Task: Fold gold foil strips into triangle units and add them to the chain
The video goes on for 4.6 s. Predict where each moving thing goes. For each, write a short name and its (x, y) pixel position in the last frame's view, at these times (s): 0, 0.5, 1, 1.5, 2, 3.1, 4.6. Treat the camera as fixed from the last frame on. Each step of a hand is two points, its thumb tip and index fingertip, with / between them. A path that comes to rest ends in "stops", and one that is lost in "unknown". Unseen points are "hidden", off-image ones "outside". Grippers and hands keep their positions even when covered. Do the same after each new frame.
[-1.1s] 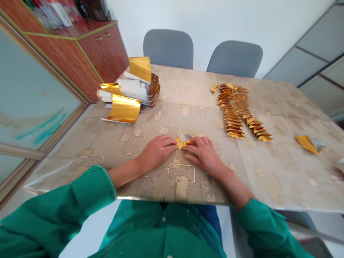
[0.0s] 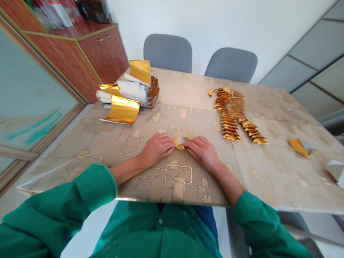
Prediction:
left hand: (175, 147)/(175, 148) (177, 147)/(176, 148) (175, 144)/(174, 145) (174, 142)/(172, 143) (174, 141)/(170, 143) (176, 145)/(180, 145) (174, 148)/(179, 146)
right hand: (187, 148)/(182, 147) (187, 145)/(188, 143) (187, 144)/(186, 146) (186, 142)/(185, 142) (185, 140)/(185, 142) (184, 141)/(184, 143) (183, 142)/(180, 140)

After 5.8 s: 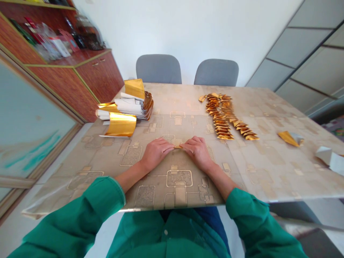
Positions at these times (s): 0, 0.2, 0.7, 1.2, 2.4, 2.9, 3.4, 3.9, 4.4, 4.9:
left hand: (175, 148)/(174, 148) (176, 148)/(176, 147) (175, 147)/(177, 148) (175, 148)/(178, 147) (175, 142)/(172, 141) (176, 147)/(175, 143) (176, 148)/(174, 144) (176, 147)/(178, 145) (177, 148)/(178, 147) (178, 148)/(180, 144)
right hand: (181, 148)/(180, 149) (182, 148)/(180, 148) (183, 149)/(179, 148) (182, 147)/(181, 150) (181, 148)/(181, 151) (182, 147)/(180, 144) (180, 148)/(176, 147) (186, 146)/(183, 142) (187, 146)/(185, 146) (187, 145)/(185, 145)

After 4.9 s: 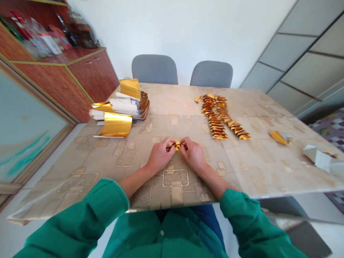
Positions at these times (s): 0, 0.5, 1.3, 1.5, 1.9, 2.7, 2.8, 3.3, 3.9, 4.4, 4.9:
small folded gold foil piece: (177, 145) (230, 138) (248, 140) (246, 144) (247, 139) (251, 141) (250, 141) (245, 137) (246, 138) (244, 136) (247, 137)
right hand: (183, 145)/(181, 145) (235, 138)/(237, 138) (249, 141)/(250, 140) (250, 143)/(250, 140) (250, 143)/(249, 142) (258, 142)/(257, 145) (256, 142)/(255, 144) (251, 141)/(251, 142) (251, 142)/(252, 143) (249, 141)/(247, 139) (251, 142)/(248, 141)

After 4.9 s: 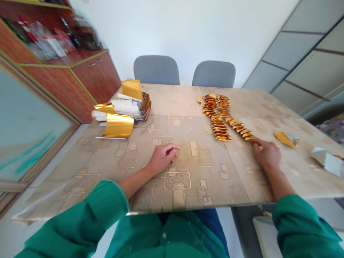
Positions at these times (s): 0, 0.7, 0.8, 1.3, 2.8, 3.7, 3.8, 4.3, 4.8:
gold foil sheet with white back: (132, 90) (131, 89) (130, 89) (137, 90) (176, 144) (175, 142) (175, 141) (176, 145) (177, 145)
left hand: (174, 150)/(179, 151) (126, 96)/(134, 96) (122, 93)/(126, 98) (138, 100)/(134, 99) (177, 156)/(176, 158) (172, 152)/(175, 140) (177, 158)/(180, 147) (183, 171)/(185, 154) (183, 173)/(185, 155)
right hand: (255, 144)/(251, 142) (230, 129)/(225, 128) (218, 128)/(214, 127) (208, 132)/(205, 131) (192, 152)/(183, 149) (184, 146)/(189, 151) (184, 146)/(189, 151) (185, 147)/(186, 149) (186, 145)/(190, 151)

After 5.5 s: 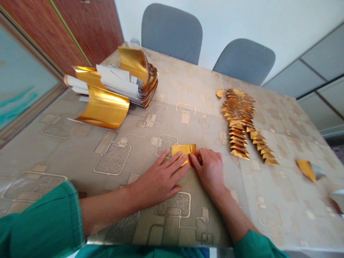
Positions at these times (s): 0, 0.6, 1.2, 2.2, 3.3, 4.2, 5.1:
left hand: (183, 188)/(190, 167) (183, 189)/(188, 168) (176, 193)/(187, 168) (179, 168)/(180, 168) (175, 155)/(177, 154) (175, 151)/(176, 149) (169, 173)/(180, 157)
right hand: (192, 153)/(197, 160) (196, 152)/(196, 145) (193, 158)/(192, 148) (201, 159)/(198, 149) (193, 158)/(192, 159) (191, 152)/(193, 154) (193, 151)/(192, 153)

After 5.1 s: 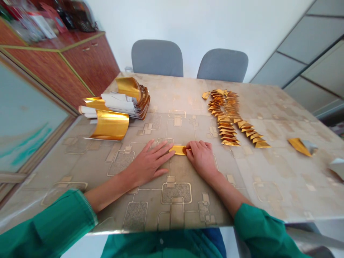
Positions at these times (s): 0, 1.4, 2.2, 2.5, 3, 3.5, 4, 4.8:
left hand: (170, 169)/(177, 154) (180, 181)/(183, 158) (182, 180)/(181, 156) (180, 178)/(180, 156) (174, 174)/(175, 156) (175, 173)/(175, 157) (179, 173)/(181, 155) (170, 176)/(176, 156)
right hand: (188, 148)/(188, 149) (189, 149)/(189, 151) (189, 149)/(189, 149) (190, 149)/(189, 148) (190, 148)/(189, 146) (189, 163)/(186, 159) (184, 152)/(185, 152) (180, 152)/(185, 150)

